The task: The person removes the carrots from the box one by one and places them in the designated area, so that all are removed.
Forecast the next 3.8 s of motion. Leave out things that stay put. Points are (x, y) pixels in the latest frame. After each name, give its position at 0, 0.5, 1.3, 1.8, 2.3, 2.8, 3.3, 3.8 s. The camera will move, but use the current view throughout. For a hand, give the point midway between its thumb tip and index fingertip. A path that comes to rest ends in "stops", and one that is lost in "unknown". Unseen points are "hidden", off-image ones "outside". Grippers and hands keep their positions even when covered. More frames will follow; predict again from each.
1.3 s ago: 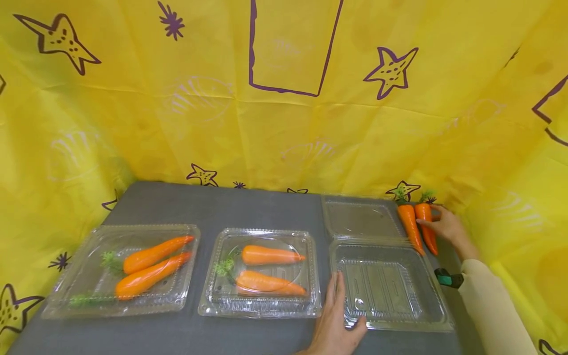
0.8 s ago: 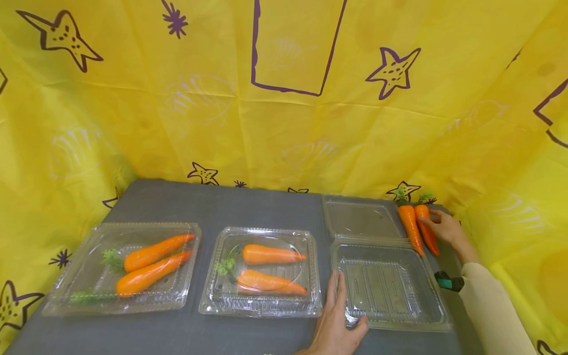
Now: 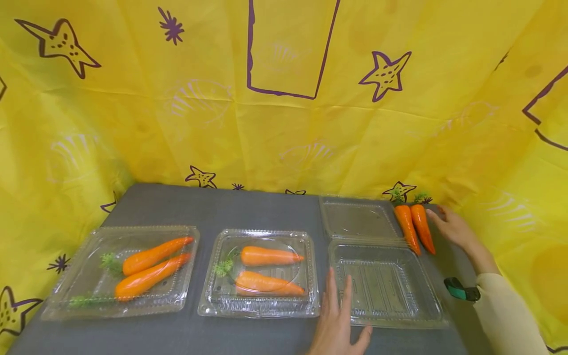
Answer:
left hand: (361, 304) (374, 311) (317, 283) (261, 258) (237, 263) (228, 271) (228, 273) (227, 282)
right hand: (434, 209) (414, 205) (374, 216) (358, 227) (333, 247) (305, 271) (296, 278) (296, 285)

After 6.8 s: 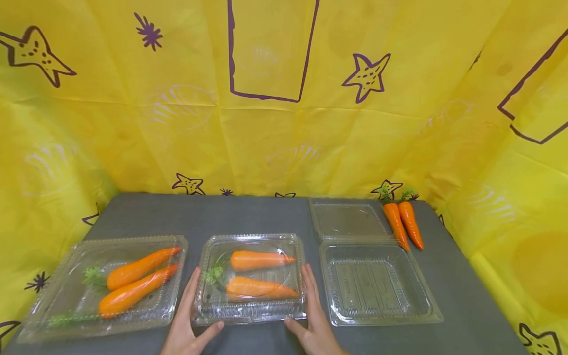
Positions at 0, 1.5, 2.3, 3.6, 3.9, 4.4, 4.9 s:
clear plastic clamshell box: (251, 279) (250, 277) (249, 277) (251, 274) (251, 272) (252, 269) (253, 265)
left hand: (207, 297) (195, 293) (190, 287) (197, 290) stops
right hand: (289, 296) (295, 288) (296, 290) (297, 256) (299, 238) (299, 209) (296, 193)

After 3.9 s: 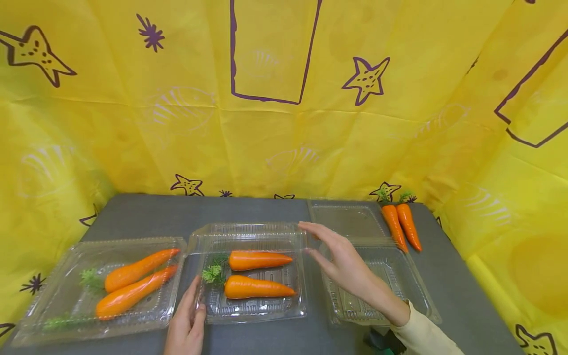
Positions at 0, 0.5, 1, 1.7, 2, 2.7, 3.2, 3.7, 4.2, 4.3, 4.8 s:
right hand: (299, 240) (299, 210) (296, 194) (291, 191) (291, 200) (289, 213) (287, 199) (274, 201) (257, 227) (253, 236) (240, 270)

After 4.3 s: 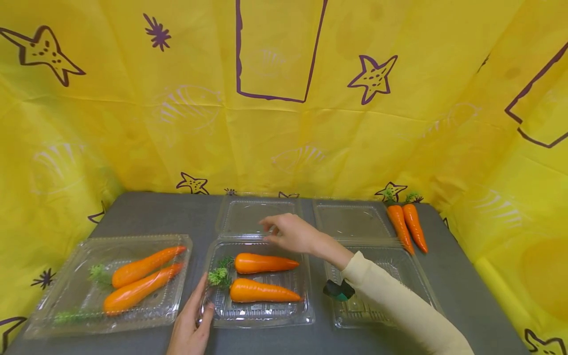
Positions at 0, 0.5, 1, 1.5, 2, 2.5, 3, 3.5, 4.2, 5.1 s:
orange toy carrot: (261, 292) (261, 292) (261, 292) (258, 291) (258, 289) (257, 279) (257, 276) (272, 262) (306, 233) (353, 217)
left hand: (204, 290) (205, 291) (209, 290) (217, 296) stops
right hand: (257, 235) (244, 269) (243, 290) (244, 295) (244, 290) (243, 280) (244, 276) (261, 262) (298, 228) (349, 209)

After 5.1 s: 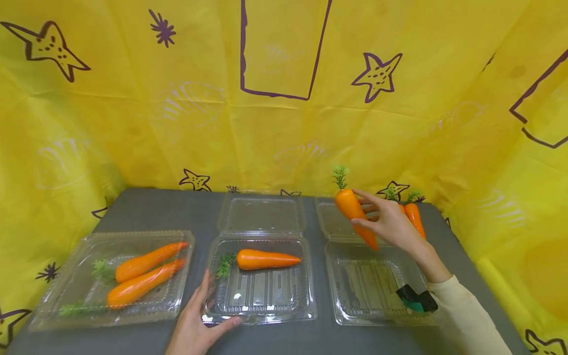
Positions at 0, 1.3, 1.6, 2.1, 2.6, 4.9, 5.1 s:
orange toy carrot: (355, 215) (413, 211) (431, 213) (434, 219) (436, 221) hidden (419, 229)
right hand: (351, 208) (414, 201) (432, 204) (436, 210) (440, 214) unknown

